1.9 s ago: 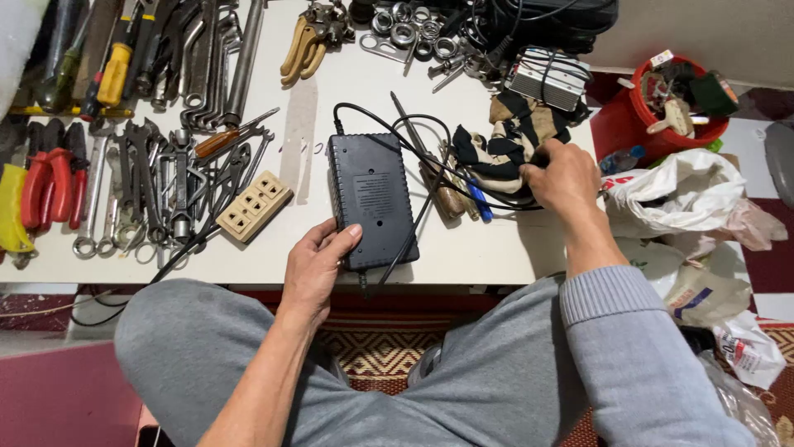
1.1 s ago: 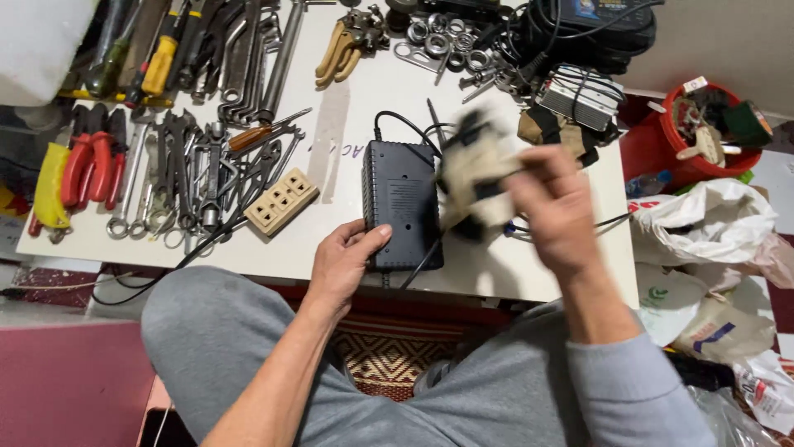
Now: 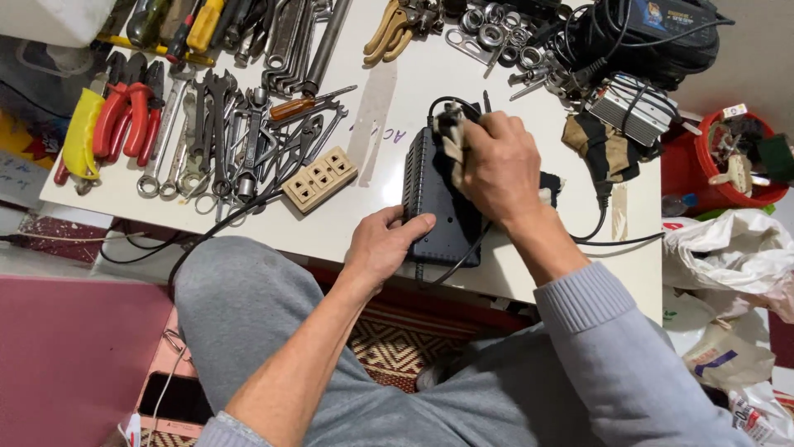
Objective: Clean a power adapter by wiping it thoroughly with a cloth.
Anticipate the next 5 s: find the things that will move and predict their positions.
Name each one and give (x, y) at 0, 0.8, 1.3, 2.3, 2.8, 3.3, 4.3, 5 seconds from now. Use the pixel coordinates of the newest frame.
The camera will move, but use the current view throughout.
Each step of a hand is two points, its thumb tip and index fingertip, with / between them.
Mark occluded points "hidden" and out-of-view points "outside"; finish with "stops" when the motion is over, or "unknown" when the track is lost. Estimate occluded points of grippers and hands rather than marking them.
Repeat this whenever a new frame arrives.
black power adapter: (442, 199) (441, 216) (439, 221) (439, 199) (442, 199) (443, 197) (447, 197) (441, 202)
black and beige cloth: (457, 143) (429, 158) (436, 165) (452, 147) (465, 161) (471, 165) (488, 155) (448, 159)
left hand: (439, 216)/(404, 211) (433, 220)/(413, 227) (432, 218)/(409, 220) (442, 217)/(407, 213) (436, 217)/(404, 212) (439, 218)/(408, 212) (441, 215)/(407, 212) (441, 218)/(414, 212)
right hand: (466, 150)/(466, 140) (426, 170)/(429, 154) (402, 182)/(419, 169) (445, 158)/(448, 151) (468, 185)/(471, 181) (479, 191)/(474, 189) (487, 170)/(495, 172) (455, 181)/(444, 177)

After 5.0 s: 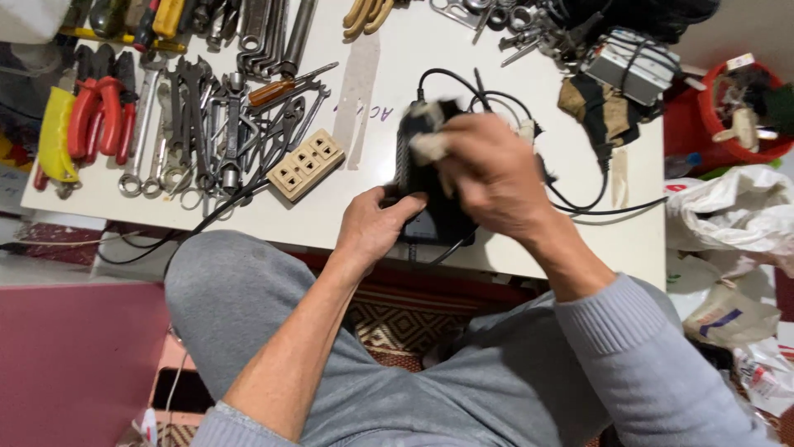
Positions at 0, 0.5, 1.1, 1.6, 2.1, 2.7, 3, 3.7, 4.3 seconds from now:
black power adapter: (432, 180) (447, 166) (433, 159) (459, 195) (454, 210) (458, 194) (455, 220) (453, 199) (448, 203)
black and beige cloth: (434, 134) (528, 203) (512, 207) (523, 245) (523, 261) (485, 245) (492, 205) (425, 274) (430, 267)
left hand: (432, 196)/(405, 192) (425, 184)/(413, 191) (413, 187)/(405, 189) (465, 225)/(436, 211) (422, 202)/(462, 195) (429, 198)/(473, 201) (423, 206)/(472, 203) (426, 211)/(469, 208) (418, 194)/(464, 204)
right hand: (443, 157)/(431, 153) (523, 231)/(522, 223) (510, 199)/(518, 204) (500, 241)/(516, 218) (510, 260)/(519, 242) (484, 293)/(478, 251) (499, 223)/(496, 188) (453, 284)/(420, 260) (452, 284)/(441, 267)

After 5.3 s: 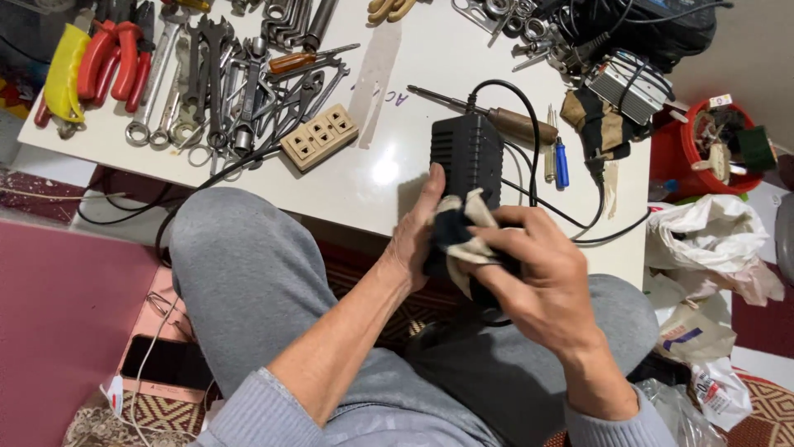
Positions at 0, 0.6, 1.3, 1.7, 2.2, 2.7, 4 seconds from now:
black power adapter: (466, 180) (459, 184) (470, 182) (463, 191) (455, 191) (465, 170) (475, 202)
black and beige cloth: (463, 242) (518, 265) (508, 250) (502, 256) (497, 259) (479, 249) (492, 181)
left hand: (444, 174)/(477, 193) (424, 159)/(434, 158) (435, 151)/(457, 151) (425, 165)/(471, 181) (421, 169)/(470, 195) (431, 154)/(480, 175) (462, 181)/(488, 207)
right hand: (464, 259)/(469, 235) (526, 264)/(530, 247) (460, 267)/(497, 214) (457, 275)/(505, 215) (461, 282)/(488, 230) (485, 277)/(490, 240) (502, 202)/(503, 186)

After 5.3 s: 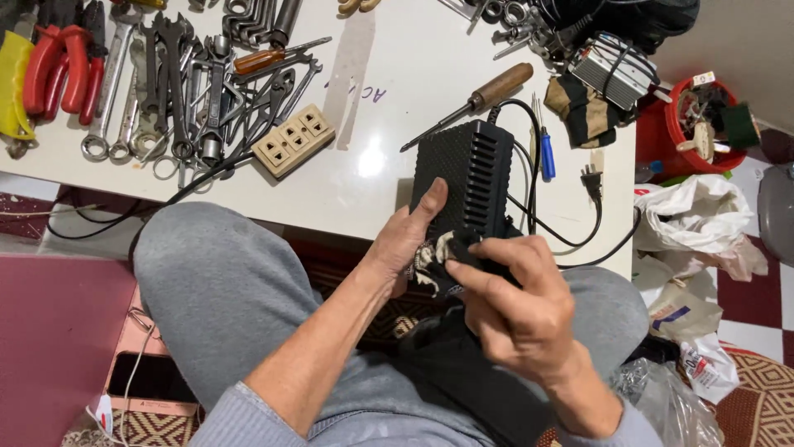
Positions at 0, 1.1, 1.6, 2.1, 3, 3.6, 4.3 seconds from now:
black power adapter: (460, 199) (455, 206) (458, 205) (460, 214) (452, 199) (451, 191) (459, 172)
black and beige cloth: (447, 263) (469, 234) (491, 217) (508, 204) (488, 181) (462, 235) (540, 239)
left hand: (441, 180)/(462, 219) (434, 180)/(467, 209) (434, 177)/(470, 206) (443, 181)/(470, 209) (422, 168)/(466, 197) (432, 160)/(476, 194) (443, 145)/(437, 166)
right hand: (479, 286)/(452, 266) (494, 242)/(478, 233) (511, 216)/(499, 202) (510, 177)/(509, 164) (503, 194)/(494, 177) (486, 241)/(471, 244) (560, 234)/(561, 223)

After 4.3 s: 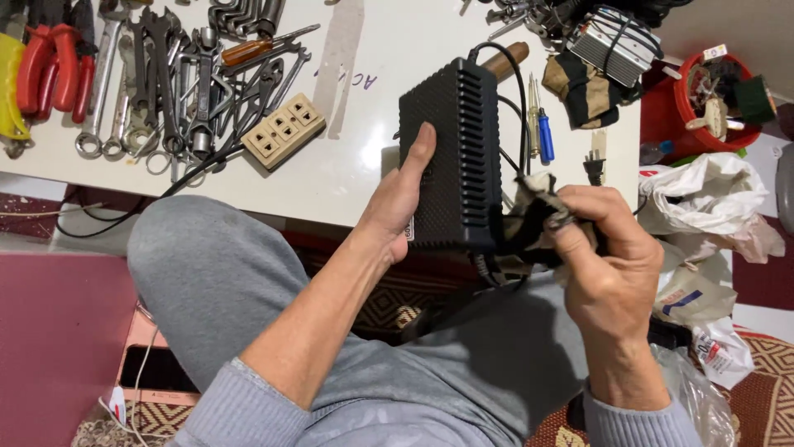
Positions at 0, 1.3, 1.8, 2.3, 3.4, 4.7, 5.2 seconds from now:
black power adapter: (452, 156) (462, 164) (466, 171) (457, 177) (461, 168) (464, 177) (456, 174)
black and beige cloth: (536, 223) (576, 224) (497, 211) (692, 108) (450, 220) (456, 162) (476, 205)
left hand: (430, 128)/(432, 152) (402, 130)/(474, 132) (418, 142)/(480, 147) (403, 149)/(475, 147) (420, 145)/(477, 177) (419, 156)/(464, 160) (418, 144)/(474, 158)
right hand: (556, 217)/(557, 206) (614, 186)/(619, 162) (476, 242)/(502, 179) (755, 102)/(793, 37) (463, 272)/(463, 244) (458, 204)/(447, 156) (479, 245)/(475, 199)

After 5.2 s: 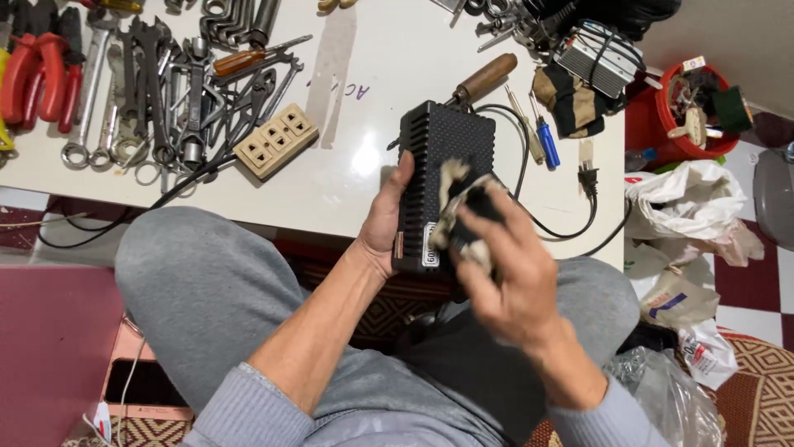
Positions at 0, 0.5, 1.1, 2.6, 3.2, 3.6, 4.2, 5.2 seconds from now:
black power adapter: (445, 186) (446, 181) (459, 184) (444, 167) (442, 159) (448, 158) (448, 165) (449, 191)
black and beige cloth: (465, 217) (467, 233) (446, 210) (478, 244) (502, 242) (457, 253) (475, 250) (518, 231)
left hand: (407, 157)/(463, 171) (402, 152)/(464, 165) (419, 169)/(461, 183) (411, 126)/(458, 139) (401, 117)/(447, 123) (425, 120)/(471, 134) (417, 131)/(471, 154) (423, 167)/(475, 167)
right hand: (468, 257)/(463, 212) (464, 272)/(463, 232) (440, 236)/(440, 211) (482, 277)/(471, 240) (480, 254)/(503, 217) (445, 259)/(441, 230) (468, 282)/(481, 219) (457, 272)/(537, 184)

